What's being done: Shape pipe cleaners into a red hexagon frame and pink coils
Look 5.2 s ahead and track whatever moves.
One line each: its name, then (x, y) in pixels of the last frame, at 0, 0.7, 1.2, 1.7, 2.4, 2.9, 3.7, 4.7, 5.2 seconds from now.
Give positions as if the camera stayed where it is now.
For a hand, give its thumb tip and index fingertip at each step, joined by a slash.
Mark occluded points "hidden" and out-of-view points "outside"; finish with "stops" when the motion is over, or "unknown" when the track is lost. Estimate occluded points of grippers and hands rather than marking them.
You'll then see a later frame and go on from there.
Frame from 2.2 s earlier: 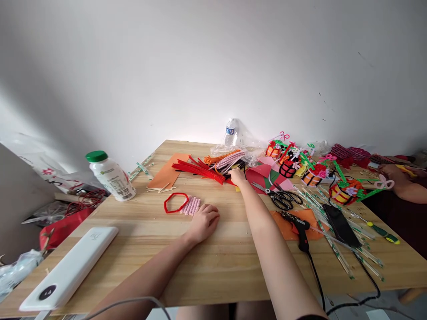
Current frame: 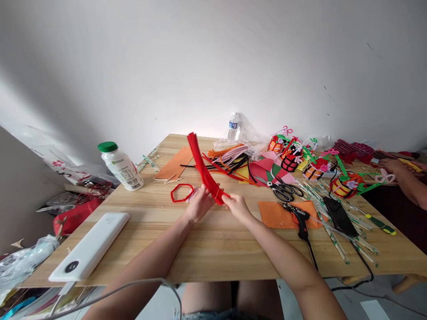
bundle of red pipe cleaners: (204, 173) (205, 191) (219, 197) (218, 196) (194, 182) (193, 187) (196, 189) (200, 150) (212, 153)
pair of red pipe cleaners: hidden hidden (235, 184) (233, 189) (242, 200) (236, 228) stops
left hand: (206, 185)/(214, 186) (215, 195)/(214, 200) (225, 207)/(225, 207) (225, 204)/(225, 206) (206, 188)/(202, 193) (204, 187)/(202, 191) (205, 187)/(204, 190) (210, 157)/(205, 154) (223, 155)/(220, 154)
right hand: (224, 193)/(222, 201) (217, 204)/(219, 209) (226, 195)/(228, 203) (226, 195)/(228, 201) (240, 193)/(243, 199) (231, 159)/(226, 159) (225, 147)/(221, 147) (218, 157)/(217, 158) (212, 143)/(216, 148)

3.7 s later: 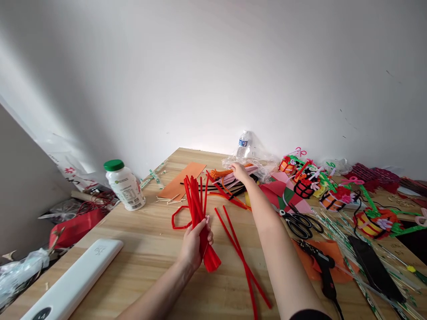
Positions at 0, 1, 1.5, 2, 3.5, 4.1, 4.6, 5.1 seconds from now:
bundle of red pipe cleaners: (199, 222) (208, 171) (219, 174) hidden (212, 186) stops
pair of orange pipe cleaners: hidden (238, 169) (233, 164) (272, 172) (224, 235) (227, 250) (238, 261) (234, 275)
pair of pink pipe cleaners: hidden hidden (243, 170) (280, 190) (240, 266) (259, 309) stops
left hand: (209, 219)/(208, 220) (217, 178)/(213, 174) (231, 176)/(227, 174) unknown
right hand: (233, 167)/(229, 167) (225, 177)/(224, 177) (221, 165)/(225, 170) (296, 148)/(300, 157) (246, 230)/(241, 216) (262, 224)/(246, 223) (260, 229)/(262, 213) (257, 225)/(251, 218)

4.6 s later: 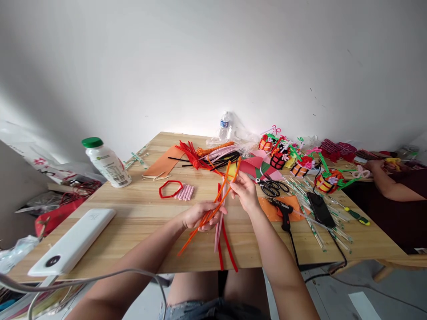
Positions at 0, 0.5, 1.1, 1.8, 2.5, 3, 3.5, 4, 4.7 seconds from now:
pair of orange pipe cleaners: (215, 208) (212, 217) (210, 221) (205, 221) (204, 220) (203, 216) (204, 214) (207, 209) (217, 198)
left hand: (219, 203)/(226, 213) (224, 208)/(219, 220) (223, 215)/(222, 226) (223, 204)/(226, 209) (223, 204)/(226, 209) (222, 199)/(221, 208) (220, 197)/(219, 206) (218, 201)/(222, 203) (219, 200)/(215, 203)
right hand: (231, 183)/(235, 173) (229, 181)/(226, 179) (233, 180)/(232, 183) (227, 184)/(221, 184) (226, 185)/(223, 189) (230, 180)/(230, 183) (232, 179)/(231, 182) (237, 176)/(237, 180) (244, 173)/(245, 177)

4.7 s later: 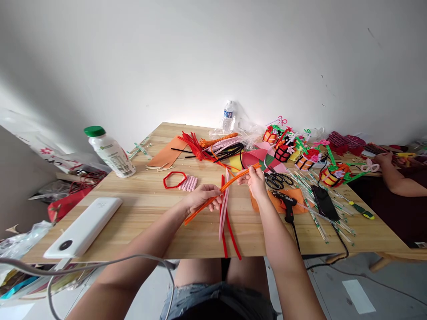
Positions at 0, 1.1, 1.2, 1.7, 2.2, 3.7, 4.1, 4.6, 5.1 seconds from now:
right hand: (250, 165)/(250, 169) (221, 194)/(222, 193) (222, 192)/(223, 192) (222, 191)/(224, 193) (223, 190)/(221, 194) (222, 189)/(221, 192) (224, 194)/(221, 194) (225, 191)/(224, 196) (222, 192)/(221, 191)

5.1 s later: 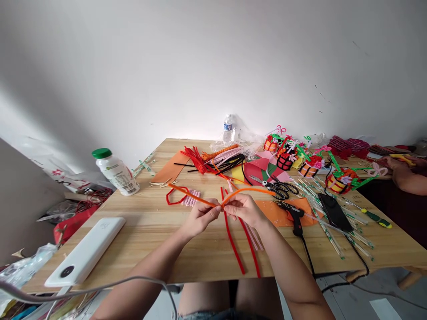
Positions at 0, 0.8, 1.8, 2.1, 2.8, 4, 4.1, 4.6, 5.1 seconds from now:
left hand: (222, 208)/(220, 216) (220, 213)/(218, 221) (218, 208)/(226, 204) (218, 211)/(228, 205) (218, 206)/(217, 216) (219, 207)/(222, 206) (219, 207)/(222, 205) (215, 196)/(219, 210) (219, 207)/(220, 208)
right hand: (224, 208)/(223, 205) (229, 207)/(222, 207) (227, 200)/(225, 202) (227, 204)/(229, 206) (226, 209)/(221, 211) (226, 200)/(233, 199) (226, 200)/(232, 201) (226, 206)/(221, 208) (224, 212)/(222, 212)

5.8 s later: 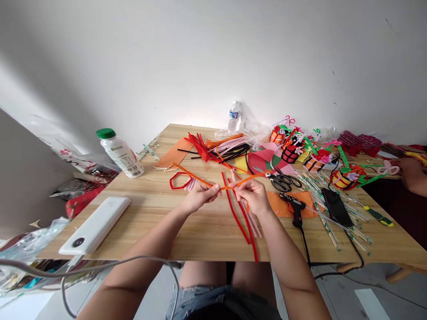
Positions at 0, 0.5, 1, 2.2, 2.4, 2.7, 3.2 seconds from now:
left hand: (220, 186)/(219, 197) (221, 193)/(219, 200) (219, 185)/(221, 198) (221, 192)/(220, 194) (218, 183)/(214, 199) (214, 178)/(206, 172) (220, 194)/(230, 190)
right hand: (236, 188)/(238, 193) (238, 186)/(234, 187) (235, 187)/(230, 185) (236, 189)/(232, 189) (240, 187)/(234, 189) (240, 183)/(237, 183) (229, 194)/(227, 191)

